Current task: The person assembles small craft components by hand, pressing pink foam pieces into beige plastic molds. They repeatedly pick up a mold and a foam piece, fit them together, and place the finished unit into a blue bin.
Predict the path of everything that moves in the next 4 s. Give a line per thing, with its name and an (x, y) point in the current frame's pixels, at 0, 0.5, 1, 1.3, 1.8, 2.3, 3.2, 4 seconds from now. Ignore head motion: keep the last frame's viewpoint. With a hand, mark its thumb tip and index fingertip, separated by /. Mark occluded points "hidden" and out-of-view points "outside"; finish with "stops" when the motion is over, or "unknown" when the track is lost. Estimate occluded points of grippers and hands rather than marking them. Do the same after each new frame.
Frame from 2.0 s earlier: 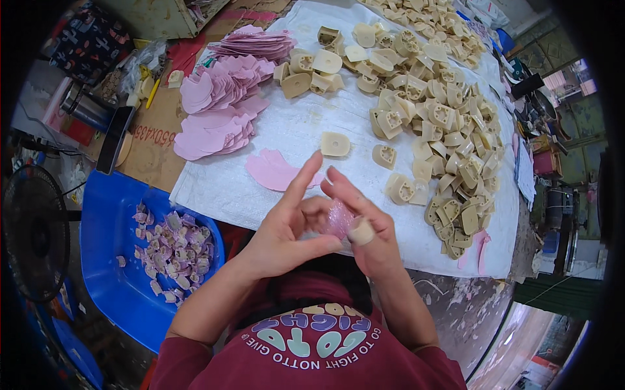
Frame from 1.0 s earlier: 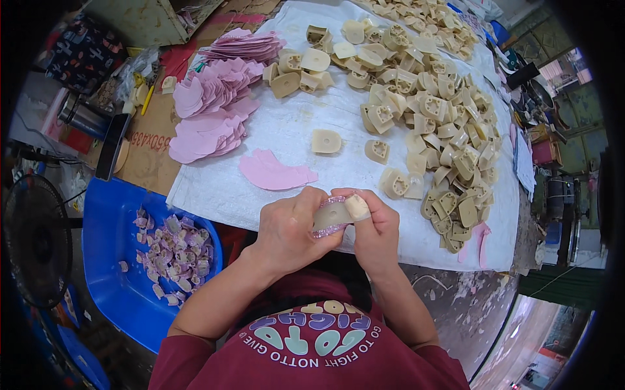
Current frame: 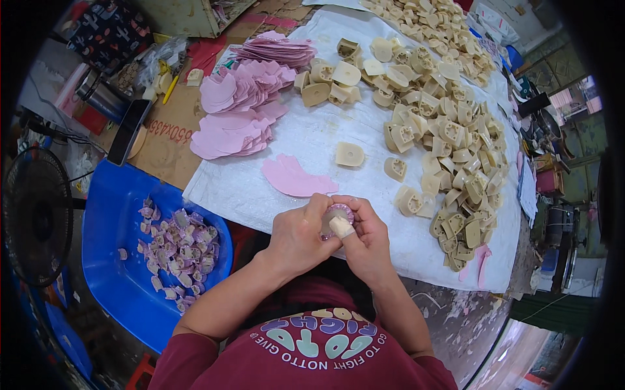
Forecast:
beige plastic mold: (350, 154) (350, 154) (350, 154) (350, 154) (350, 154) (377, 184) (337, 229) (344, 227)
curved pink foam piece: (296, 179) (282, 173) (292, 174) (292, 180) (298, 182) (302, 170) (314, 196) (344, 210)
left hand: (336, 230)/(329, 203) (190, 217)/(169, 194) (293, 222)/(295, 204) (295, 225)/(296, 200) (293, 182)/(305, 181) (278, 163)/(292, 157) (307, 202)/(335, 183) (324, 210)/(337, 211)
right hand: (336, 222)/(331, 202) (298, 194)/(297, 180) (312, 186)/(311, 182) (318, 185)/(314, 179) (328, 194)/(323, 182) (380, 194)/(384, 167) (344, 235)/(353, 218) (357, 243)/(354, 220)

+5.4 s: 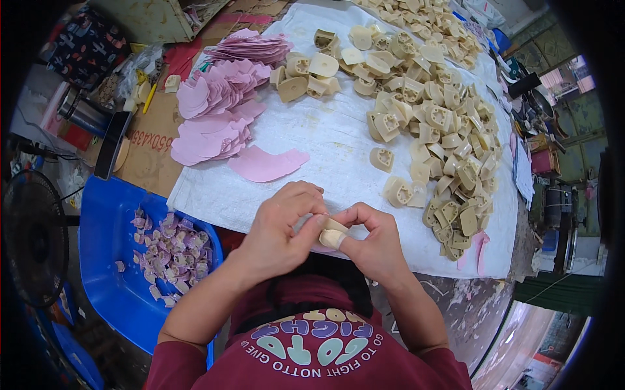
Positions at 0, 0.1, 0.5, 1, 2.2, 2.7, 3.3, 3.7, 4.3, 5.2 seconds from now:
beige plastic mold: (330, 231) (332, 231) (328, 233) (340, 229) (334, 245) (321, 226) (320, 231) (331, 230) (338, 232) (337, 227)
curved pink foam piece: (322, 247) (323, 248) (347, 216) (349, 222) (326, 226) (311, 238) (319, 243) (327, 217) (328, 243) (334, 239)
left hand: (318, 218)/(323, 216) (320, 223)/(323, 219) (316, 248)/(317, 237) (323, 243)/(331, 236) (334, 231)/(327, 225) (299, 201)/(324, 188) (308, 201)/(319, 175) (317, 219)/(318, 171) (329, 244)/(351, 179) (337, 240)/(331, 214)
right hand: (328, 237)/(333, 226) (330, 237)/(336, 225) (347, 244)/(366, 180) (361, 234)/(346, 215) (346, 229)/(347, 224) (331, 253)/(328, 229) (325, 219)/(311, 196) (326, 248)/(325, 200) (359, 210)/(337, 198) (358, 212)/(341, 202)

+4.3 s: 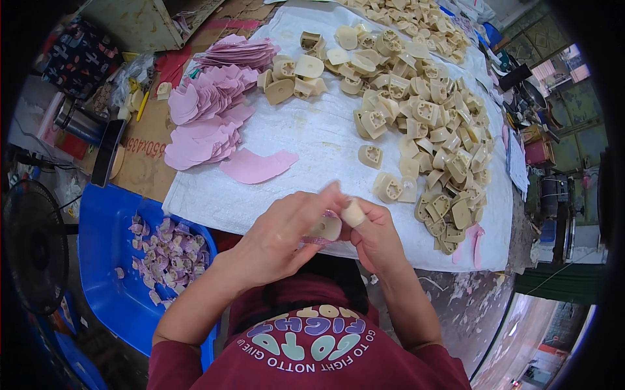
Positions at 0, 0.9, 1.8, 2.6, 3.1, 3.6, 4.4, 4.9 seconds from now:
beige plastic mold: (325, 228) (324, 223) (318, 203) (218, 220) hidden hidden hidden hidden
beige plastic mold: (381, 185) (381, 185) (381, 185) (381, 185) (381, 185) (381, 185) (381, 185) (358, 186)
beige plastic mold: (392, 189) (392, 189) (392, 189) (392, 189) (392, 189) (392, 189) (392, 189) (372, 195)
curved pink foam piece: (317, 240) (323, 236) (322, 189) (223, 216) hidden hidden hidden hidden
curved pink foam piece: (258, 168) (258, 168) (258, 168) (258, 168) (258, 172) (346, 146) (253, 159) (280, 167)
curved pink foam piece: hidden hidden hidden hidden hidden (317, 175) (303, 133) (301, 137)
left hand: (319, 241)/(335, 175) (326, 237)/(319, 211) (321, 210)/(312, 183) (204, 196)/(227, 214) (221, 228)/(220, 217) (268, 197)/(262, 172) (220, 155)/(242, 142) (266, 159)/(286, 154)
right hand: (346, 206)/(325, 196) (345, 208)/(329, 199) (324, 206)/(318, 177) (283, 227)/(280, 182) (280, 183)/(276, 174) (347, 158)/(345, 150) (307, 188)/(302, 172) (360, 212)/(376, 185)

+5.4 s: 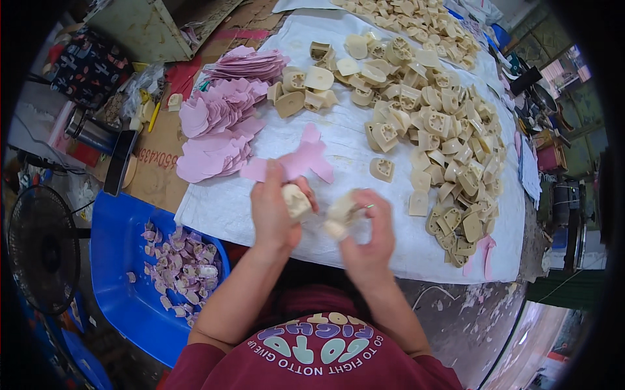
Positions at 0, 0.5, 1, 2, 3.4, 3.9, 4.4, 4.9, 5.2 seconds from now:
beige plastic mold: (296, 201) (321, 238) (353, 194) (328, 238) (316, 245) (323, 236) (316, 248) (327, 261) (327, 243)
beige plastic mold: (343, 210) (400, 189) stops
curved pink foam piece: (288, 167) (299, 186) (309, 215) (305, 215) (303, 251) (315, 256) (329, 254) (342, 252) (311, 242)
left hand: (270, 160)/(297, 167) (286, 176)/(314, 174) (311, 206)/(331, 200) (294, 206)/(320, 199) (312, 231)/(321, 206) (311, 225)/(314, 226) (302, 255)/(300, 247) (315, 274)/(314, 267) (318, 254)/(319, 249)
right hand: (336, 227)/(353, 196) (328, 240)/(322, 212) (363, 204)/(349, 184) (339, 245)/(344, 229) (319, 254)/(323, 239) (322, 243)/(323, 236) (325, 273)/(335, 224) (366, 258)/(353, 250) (338, 262)/(338, 240)

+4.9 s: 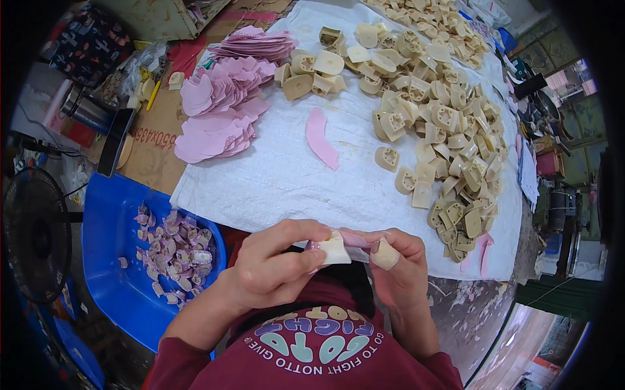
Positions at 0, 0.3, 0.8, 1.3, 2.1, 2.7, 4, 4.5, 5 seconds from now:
beige plastic mold: (333, 250) (332, 231) (334, 228) (329, 227) (321, 223) (323, 223) (335, 230) (340, 216) (334, 208)
curved pink foam piece: (352, 240) (320, 229) (343, 231) (317, 218) (317, 208) (327, 211) (327, 241) (338, 230) (334, 221)
left hand: (319, 263)/(320, 256) (323, 242)/(326, 237) (329, 225)/(325, 216) (329, 219)/(321, 217) (299, 207)/(321, 177) (320, 205)/(323, 173) (322, 243)/(331, 206) (342, 228)/(331, 199) (336, 219)/(325, 193)
right hand: (372, 248)/(360, 239) (343, 251)/(344, 228) (345, 228)/(342, 214) (339, 224)/(338, 215) (334, 223)/(317, 193) (318, 230)/(316, 190) (351, 217)/(339, 210) (366, 198)/(344, 196) (351, 201)/(337, 188)

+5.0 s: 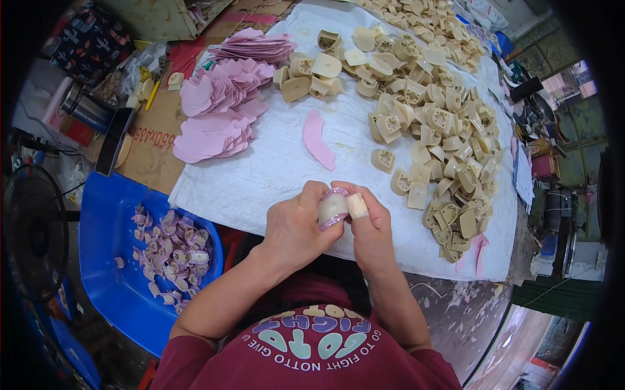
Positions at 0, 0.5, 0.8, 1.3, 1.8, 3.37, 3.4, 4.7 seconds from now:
beige plastic mold: (332, 208) (323, 210) (252, 218) hidden hidden hidden hidden hidden
beige plastic mold: (383, 161) (383, 161) (383, 161) (383, 161) (378, 163) (325, 220) (326, 220) (328, 210)
curved pink foam piece: (332, 220) (326, 197) (255, 203) hidden hidden hidden hidden hidden
curved pink foam piece: (315, 140) (315, 140) (315, 140) (302, 171) (307, 191) (303, 192) (304, 191) hidden
left hand: (334, 219)/(323, 193) (324, 223)/(314, 194) (265, 227)/(248, 203) (269, 207)/(289, 213) (286, 165)/(304, 166) (289, 190)/(321, 172) (290, 189)/(322, 172) (312, 207)/(318, 207)
right hand: (348, 201)/(335, 188) (321, 212)/(318, 191) (277, 221)/(273, 194) (331, 180)/(324, 173) (385, 175)/(390, 152) (336, 227)/(343, 208) (336, 226)/(344, 208) (344, 224)/(344, 207)

